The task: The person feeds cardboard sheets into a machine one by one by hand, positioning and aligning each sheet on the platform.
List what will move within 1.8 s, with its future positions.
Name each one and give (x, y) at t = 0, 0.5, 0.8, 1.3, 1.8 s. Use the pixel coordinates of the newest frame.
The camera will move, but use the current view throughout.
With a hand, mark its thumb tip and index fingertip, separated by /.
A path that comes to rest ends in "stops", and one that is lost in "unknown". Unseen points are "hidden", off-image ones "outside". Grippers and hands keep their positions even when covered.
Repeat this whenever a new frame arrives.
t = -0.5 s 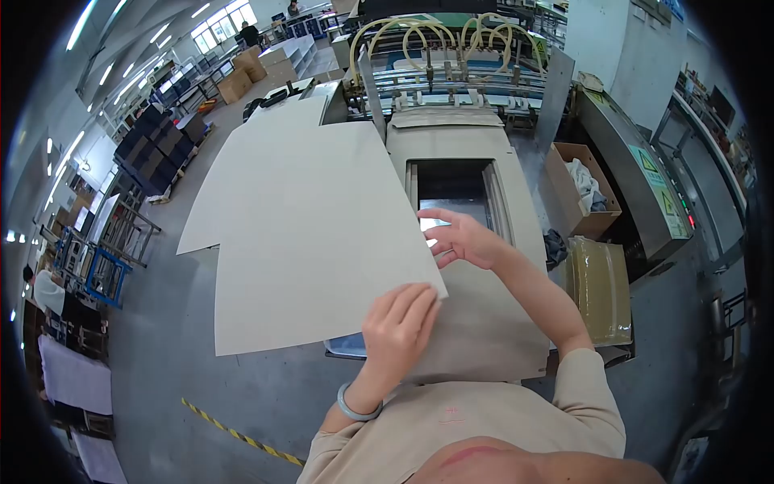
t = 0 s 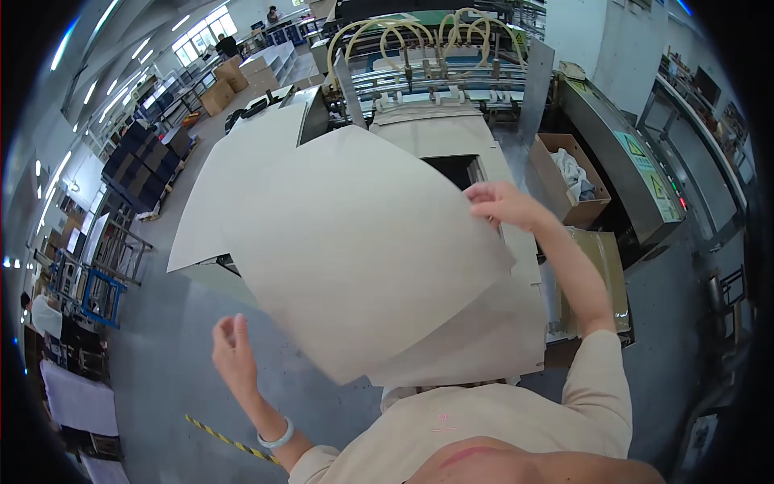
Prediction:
large grey cardboard sheet: (360, 246) (430, 234) (449, 215) (460, 198) (458, 188)
left hand: (240, 319)/(234, 321) (319, 269)/(338, 258) (364, 252)/(365, 245) (418, 234)/(423, 234) (418, 226)/(424, 227)
right hand: (475, 211)/(463, 204) (529, 160)/(522, 158) (543, 144)/(536, 142) (511, 153)/(506, 142) (488, 258)/(475, 264)

